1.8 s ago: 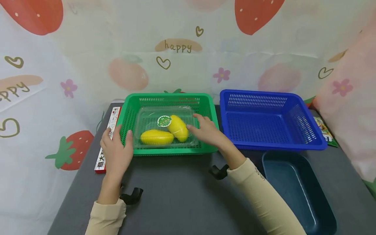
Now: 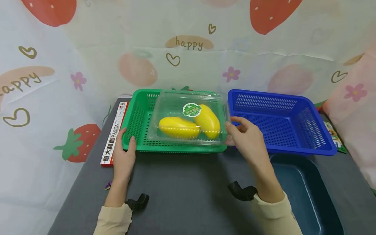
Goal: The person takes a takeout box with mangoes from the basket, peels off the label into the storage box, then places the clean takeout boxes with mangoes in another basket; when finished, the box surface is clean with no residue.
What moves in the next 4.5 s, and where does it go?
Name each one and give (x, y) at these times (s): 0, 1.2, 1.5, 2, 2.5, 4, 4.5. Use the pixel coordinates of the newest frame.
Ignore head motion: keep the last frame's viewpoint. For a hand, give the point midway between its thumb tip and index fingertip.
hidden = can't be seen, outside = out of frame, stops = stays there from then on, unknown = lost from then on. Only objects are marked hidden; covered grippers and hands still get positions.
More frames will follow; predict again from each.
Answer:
clear plastic takeout box with two mangoes: (189, 117) (199, 200) (199, 192) stops
round green and white label sticker: (192, 110) (199, 192) (200, 186) stops
left hand: (132, 131) (132, 130) (132, 131) (141, 147) (174, 181) stops
right hand: (222, 120) (230, 197) (230, 192) (229, 191) (229, 191) (205, 180) (204, 180)

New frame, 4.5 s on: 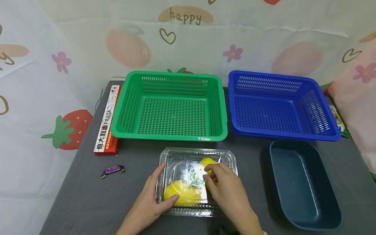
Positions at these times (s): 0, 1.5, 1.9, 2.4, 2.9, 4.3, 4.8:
right hand: (201, 171) (202, 171) (201, 170) (201, 171) (193, 179) (186, 180) (186, 181)

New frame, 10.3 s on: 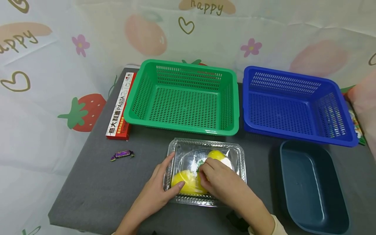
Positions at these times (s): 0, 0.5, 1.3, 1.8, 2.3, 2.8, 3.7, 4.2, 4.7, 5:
round green and white label sticker: (201, 166) (201, 167) (217, 162) (223, 165) (223, 166) (228, 163) (305, 180) (294, 185) (291, 186) (291, 187)
right hand: (199, 170) (200, 169) (221, 162) (223, 170) (223, 170) (230, 163) (305, 173) (291, 181) (287, 180) (289, 176)

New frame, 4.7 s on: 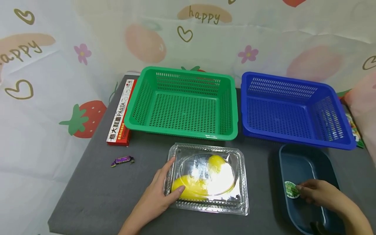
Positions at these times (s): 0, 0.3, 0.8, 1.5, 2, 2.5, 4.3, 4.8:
clear plastic takeout box with two mangoes: (207, 178) (207, 179) (207, 179) (207, 180) (206, 180) (206, 179) (294, 103) (299, 109)
left hand: (179, 168) (178, 168) (178, 167) (178, 167) (176, 166) (174, 158) (253, 80) (263, 89)
right hand: (287, 184) (289, 180) (323, 137) (325, 120) stops

